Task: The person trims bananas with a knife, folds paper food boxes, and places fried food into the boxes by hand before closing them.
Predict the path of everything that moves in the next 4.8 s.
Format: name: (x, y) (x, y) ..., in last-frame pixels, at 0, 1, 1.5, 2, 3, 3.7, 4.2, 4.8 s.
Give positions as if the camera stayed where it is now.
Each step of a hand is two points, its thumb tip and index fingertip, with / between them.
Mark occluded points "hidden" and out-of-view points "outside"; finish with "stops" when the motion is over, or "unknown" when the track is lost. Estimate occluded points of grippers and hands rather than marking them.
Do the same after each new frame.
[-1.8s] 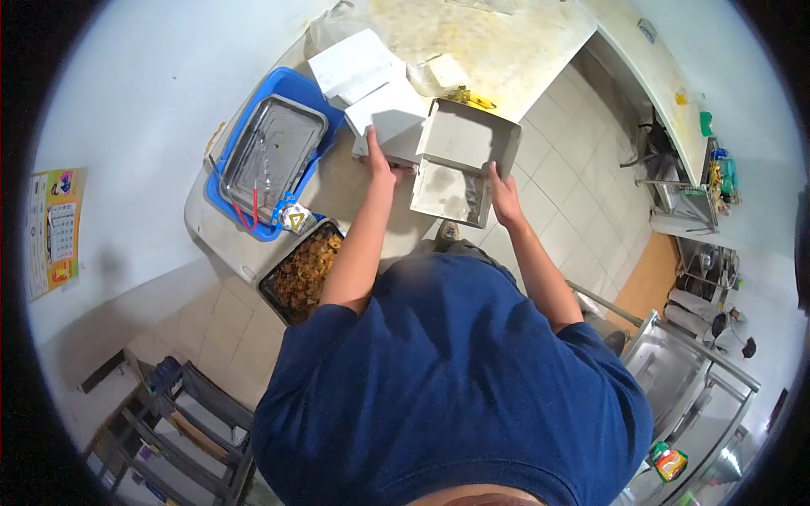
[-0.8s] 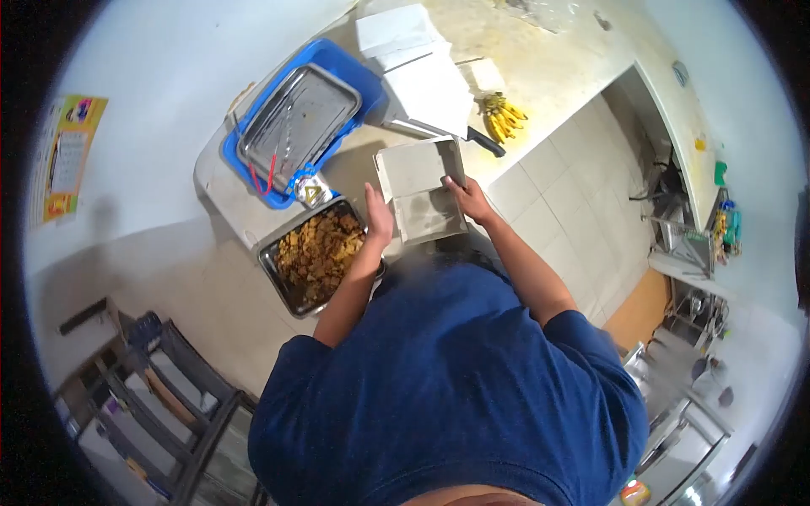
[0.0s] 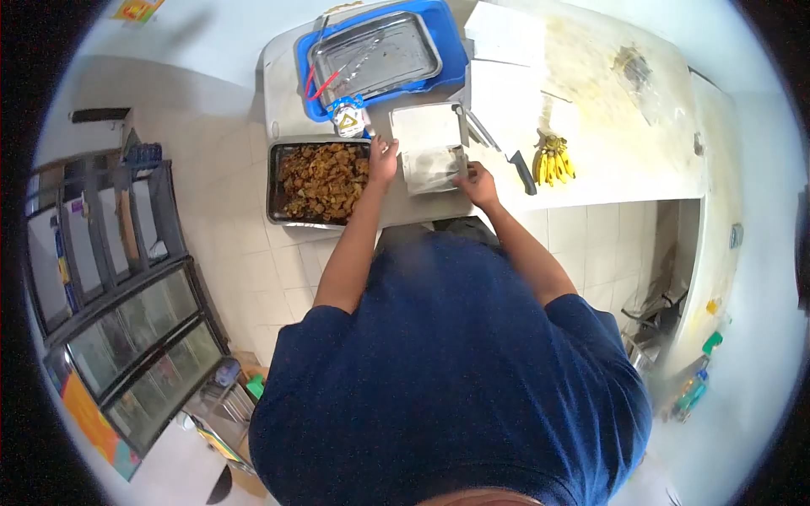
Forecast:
white paper food box: (429, 148) (423, 145) (423, 145) (423, 145) (420, 146) (417, 164) (418, 170) (421, 169)
left hand: (395, 142)/(382, 137) (351, 161)/(355, 159) (358, 167)/(360, 162) (357, 165)/(351, 161) (392, 125)/(375, 98) (380, 157)/(387, 139) (378, 194)/(387, 178) (394, 194)/(395, 179)
right hand: (456, 180)/(464, 167) (448, 188)/(453, 181) (443, 187)/(450, 182) (443, 187)/(453, 183) (447, 175)/(463, 162) (456, 165)/(451, 143) (453, 204)/(440, 181) (444, 197)/(444, 190)

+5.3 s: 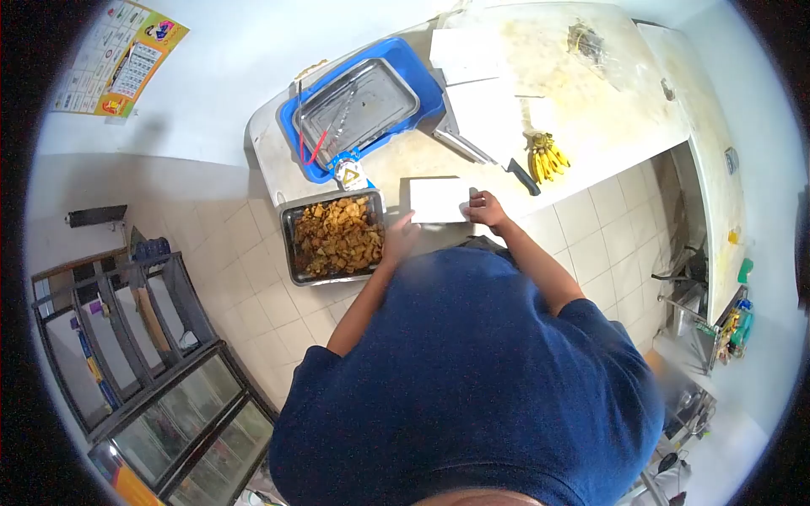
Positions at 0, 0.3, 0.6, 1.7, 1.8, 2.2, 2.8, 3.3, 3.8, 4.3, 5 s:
white paper food box: (439, 200) (438, 200) (440, 197) (435, 191) (433, 191) (426, 196) (485, 141) (596, 105) (593, 95) (594, 90) (594, 87)
small round fried food piece: hidden hidden hidden (437, 202) (437, 204) (430, 207) (489, 167) (589, 116) (584, 105) (585, 97) (585, 96)
left hand: (419, 227)/(412, 212) (419, 224)/(399, 198) (422, 222)/(422, 181) (401, 170)/(417, 180) (396, 170)/(410, 180) (378, 170)/(379, 174) (360, 155)/(381, 163) (431, 180)/(431, 185) (388, 198)/(392, 194) (420, 155)/(418, 152) (464, 110)/(451, 101)
right hand: (463, 209)/(470, 197) (465, 206)/(469, 195) (465, 202)/(470, 188) (471, 215)/(478, 197) (471, 214)/(478, 197) (470, 204)/(473, 202) (556, 170)/(549, 169) (626, 140)/(624, 139) (610, 127)/(611, 128) (600, 118)/(608, 122) (506, 104)/(511, 98)

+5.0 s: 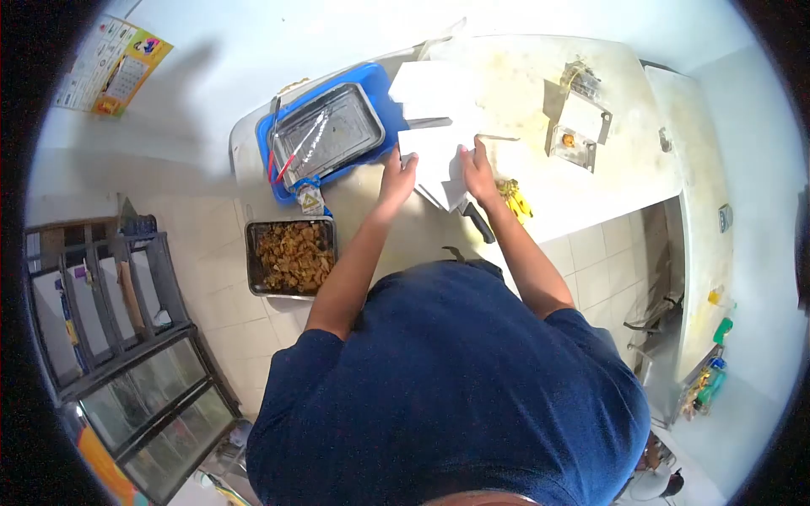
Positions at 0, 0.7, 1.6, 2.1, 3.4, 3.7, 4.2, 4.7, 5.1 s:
white paper food box: (437, 154) (387, 208) (362, 217) (358, 216) (357, 228) (359, 227) (343, 227) (356, 223) (356, 225)
left hand: (416, 154)/(407, 141) (361, 216)/(364, 209) (336, 236)/(361, 229) (332, 233)/(360, 228) (341, 265)/(330, 200) (339, 273)/(331, 208) (324, 263)/(323, 210) (310, 215)/(330, 202) (310, 217)/(330, 207)
right hand: (463, 149)/(474, 141) (411, 194)/(434, 179) (370, 256)/(382, 212) (361, 253)/(374, 211) (377, 213)/(373, 197) (396, 179)/(382, 185) (380, 222)/(376, 190) (389, 205)/(383, 196) (388, 210)/(380, 210)

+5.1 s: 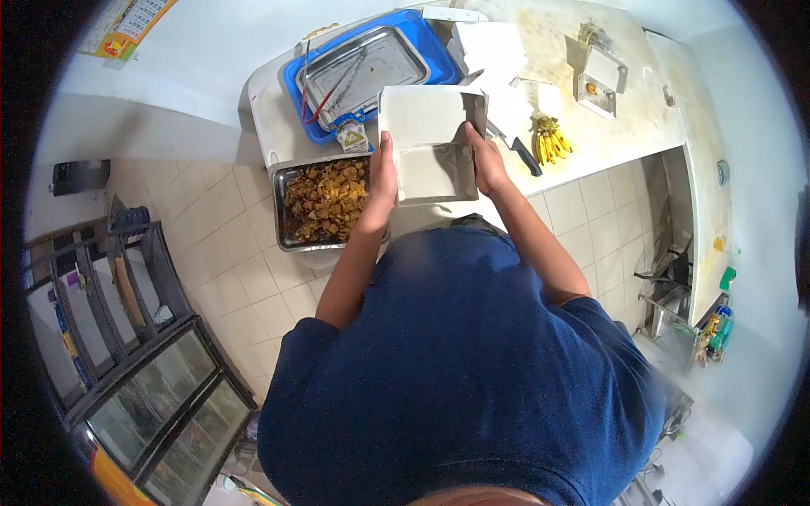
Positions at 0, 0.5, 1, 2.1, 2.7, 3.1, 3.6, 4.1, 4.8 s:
white paper food box: (432, 144) (436, 151) (418, 169) (291, 240) (300, 242) (311, 217) (349, 184) (357, 167) (400, 138)
irregular golden fried food piece: hidden hidden hidden hidden (369, 198) (343, 204) (347, 211) (353, 190) (383, 154)
left hand: (383, 133)/(397, 130) (393, 135)/(398, 136) (386, 168)/(393, 173) (278, 264)/(287, 257) (288, 265)/(298, 260) (294, 240)/(306, 237) (327, 205)/(336, 200) (328, 184)/(337, 176) (354, 148)/(358, 136)
right hand: (469, 126)/(454, 131) (469, 136)/(462, 144) (445, 149)/(441, 155) (373, 203)/(374, 197) (372, 199)/(377, 192) (353, 200)/(356, 196) (353, 201)/(354, 197) (385, 124)/(394, 114) (445, 117)/(433, 105)

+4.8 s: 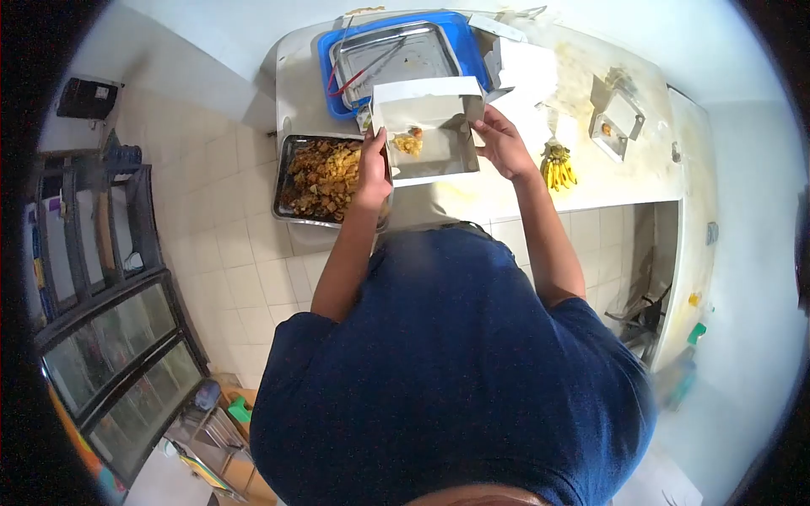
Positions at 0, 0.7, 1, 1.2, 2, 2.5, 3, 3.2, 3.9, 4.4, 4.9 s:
white paper food box: (429, 130) (445, 142) (436, 126) (443, 123) (462, 128) (471, 136) (489, 129) (498, 135) (571, 146) (586, 132) (582, 128)
white paper food box: (519, 118) (519, 118) (519, 118) (519, 118) (519, 118) (519, 118) (519, 118) (519, 118) (501, 110) (493, 124) (487, 128)
irregular golden fried food piece: (409, 142) hidden hidden hidden hidden hidden (465, 139) (474, 145) (552, 143) (569, 131) (567, 129)
left hand: (381, 129)/(386, 119) (401, 125)/(414, 127) (394, 124)/(396, 117) (396, 122)/(389, 114) (432, 128)/(417, 113) (430, 127)/(424, 110) (411, 132)/(426, 107) (428, 130)/(441, 122) (498, 118)/(477, 102) (500, 122)/(478, 109) (514, 145)/(502, 154)
right hand: (479, 121)/(469, 108) (489, 138)/(482, 113) (495, 129)/(484, 113) (455, 154)/(487, 116) (462, 150)/(487, 135) (483, 156)/(481, 136) (505, 130)/(495, 137) (514, 137)/(503, 146) (580, 161)/(571, 167) (597, 145)/(584, 149) (587, 139)/(575, 146)

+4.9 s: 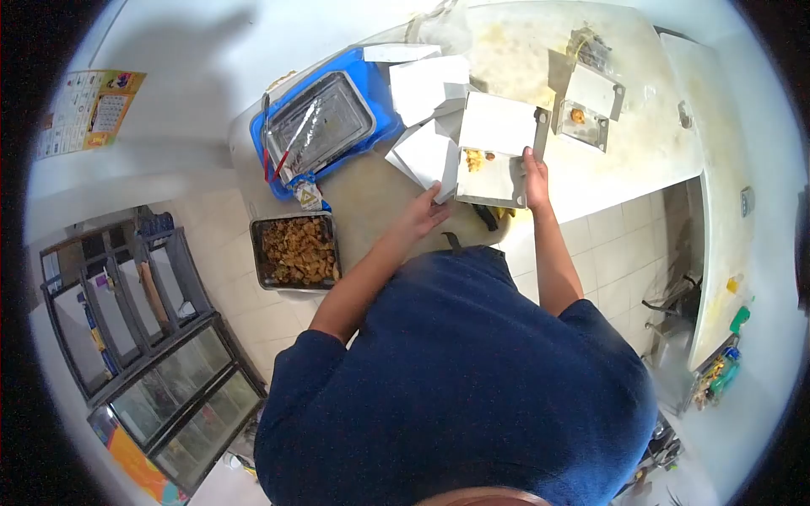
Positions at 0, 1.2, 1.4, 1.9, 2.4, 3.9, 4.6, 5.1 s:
white paper food box: (499, 151) (577, 159) (576, 157) (579, 156) (579, 143) stops
white paper food box: (429, 158) (470, 168) (470, 171) (467, 163) (470, 167) (408, 208) (355, 235) (360, 243)
irregular golden fried food piece: (477, 159) (556, 161) (555, 159) (555, 158) (558, 147) stops
left hand: (438, 184)/(438, 191) (424, 172)/(425, 160) (423, 176)/(425, 165) (419, 173)/(420, 161) (425, 174)/(427, 163) (400, 230)/(385, 175) (362, 252)/(350, 213) (368, 259)/(335, 211)
right hand: (528, 150)/(517, 161) (599, 168)/(588, 176) (597, 162)/(591, 170) (591, 191)/(592, 194) (600, 177)/(598, 179) (422, 227)/(454, 167) (380, 250)/(415, 185) (386, 257)/(404, 201)

